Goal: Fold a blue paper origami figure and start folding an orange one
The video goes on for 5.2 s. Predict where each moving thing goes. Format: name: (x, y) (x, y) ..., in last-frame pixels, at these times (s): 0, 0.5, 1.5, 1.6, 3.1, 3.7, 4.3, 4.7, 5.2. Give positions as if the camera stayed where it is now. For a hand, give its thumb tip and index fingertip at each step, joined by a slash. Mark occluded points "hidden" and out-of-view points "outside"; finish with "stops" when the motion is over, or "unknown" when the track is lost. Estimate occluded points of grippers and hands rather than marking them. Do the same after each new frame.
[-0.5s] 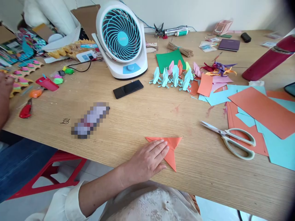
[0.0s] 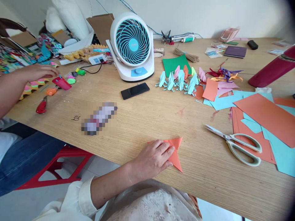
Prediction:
orange folded paper triangle: (173, 149) (173, 148) (165, 137) (165, 137) (164, 137) (165, 138) (166, 147) (166, 150) (175, 138)
left hand: (173, 164)/(174, 149) (172, 167)/(175, 151) (161, 164)/(171, 150) (161, 165)/(171, 150) (161, 168)/(170, 151) (161, 169)/(170, 151) (168, 147)/(168, 139) (169, 145)/(169, 140) (187, 131)/(176, 133)

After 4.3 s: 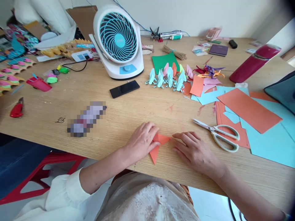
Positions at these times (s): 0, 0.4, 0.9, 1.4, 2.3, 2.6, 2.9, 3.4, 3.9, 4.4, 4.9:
orange folded paper triangle: (157, 143) (157, 145) (164, 133) (163, 135) (173, 126) (175, 130) (178, 130) (175, 135) (181, 129) (180, 126) (178, 125)
left hand: (159, 142)/(158, 135) (159, 140)/(159, 135) (175, 125)/(166, 128) (177, 123)/(168, 126) (170, 123)/(161, 125) (172, 125)/(164, 127) (171, 121)/(166, 126) (172, 128)/(167, 132) (168, 118)/(165, 124) (167, 114)/(163, 118) (163, 110)/(160, 117)
right hand: (177, 147)/(172, 143) (185, 142)/(177, 138) (168, 131)/(176, 138) (169, 130)/(179, 138) (175, 124)/(177, 131) (177, 125)/(174, 127) (182, 122)/(181, 127) (176, 125)/(177, 132) (190, 117)/(189, 127) (194, 116)/(190, 129) (196, 116)/(194, 133)

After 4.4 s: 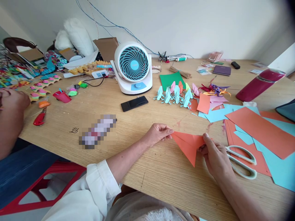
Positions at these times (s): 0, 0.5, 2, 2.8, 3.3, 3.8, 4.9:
orange folded paper triangle: (190, 145) (188, 143) (184, 139) (182, 138) (183, 138) (178, 137) (167, 148)
left hand: (177, 131)/(172, 135) (173, 127)/(168, 133) (167, 120)/(167, 121) (168, 122)/(167, 119) (170, 124)/(170, 124) (179, 138)/(177, 138) (168, 141)/(161, 144)
right hand: (204, 135)/(201, 148) (207, 135)/(206, 153) (187, 141)/(188, 155) (186, 143)/(184, 153) (186, 142)/(184, 151) (183, 144)/(180, 148) (181, 154)/(176, 155)

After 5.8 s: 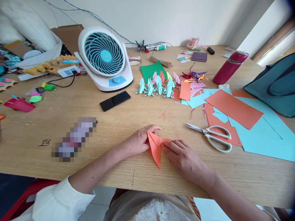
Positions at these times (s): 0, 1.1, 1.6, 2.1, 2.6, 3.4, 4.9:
orange folded paper triangle: (156, 147) (156, 154) (157, 157) (158, 159) (159, 157) (166, 155) (162, 158)
left hand: (153, 142)/(159, 138) (157, 145)/(158, 145) (155, 144)/(160, 145) (156, 145)/(158, 145) (157, 146)/(158, 148) (160, 157)/(166, 153) (165, 186)/(164, 152)
right hand: (169, 155)/(162, 152) (169, 147)/(164, 147) (169, 151)/(166, 151) (170, 153)/(169, 155) (172, 158)/(170, 159) (182, 170)/(179, 170) (161, 171)/(162, 148)

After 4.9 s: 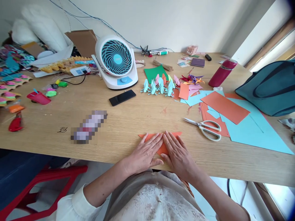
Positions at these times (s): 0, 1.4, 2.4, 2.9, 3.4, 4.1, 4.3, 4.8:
orange folded paper triangle: (162, 144) (166, 145) (165, 142) (163, 138) (158, 134) (162, 134) (163, 133) (157, 131)
left hand: (165, 164)/(164, 139) (165, 156)/(166, 138) (167, 153)/(164, 134) (164, 146)/(163, 131) (161, 142)/(155, 127) (164, 143)/(162, 129) (162, 143)/(162, 129) (158, 140)/(157, 127)
right hand: (161, 154)/(163, 136) (175, 153)/(178, 138) (165, 147)/(167, 132) (163, 142)/(167, 129) (162, 138)/(165, 125) (162, 138)/(165, 125) (181, 131)/(181, 120) (206, 130)/(203, 126)

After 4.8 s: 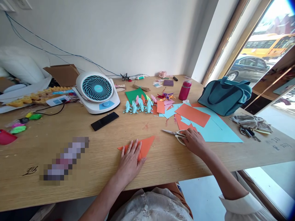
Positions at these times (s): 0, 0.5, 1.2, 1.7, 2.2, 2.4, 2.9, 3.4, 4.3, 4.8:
orange folded paper triangle: (142, 147) (143, 147) (145, 149) (146, 149) (149, 148) (148, 149) (149, 148) (148, 149) (145, 151) (145, 151)
white-handled scissors: (178, 135) (180, 127) stops
left hand: (144, 156)/(141, 143) (146, 157)/(142, 143) (151, 164)/(145, 145) (155, 165)/(147, 146) (152, 164)/(148, 145) (147, 162)/(146, 146) (144, 152)/(145, 147) (142, 149)/(145, 147) stops
right hand: (183, 137)/(181, 134) (183, 128)/(183, 126) (151, 137)/(154, 135) (152, 138)/(154, 136) (154, 139)/(157, 142) (153, 139)/(155, 141) (155, 138)/(158, 134) (154, 140)/(156, 139) (152, 146)/(147, 145) (154, 152)/(148, 152)

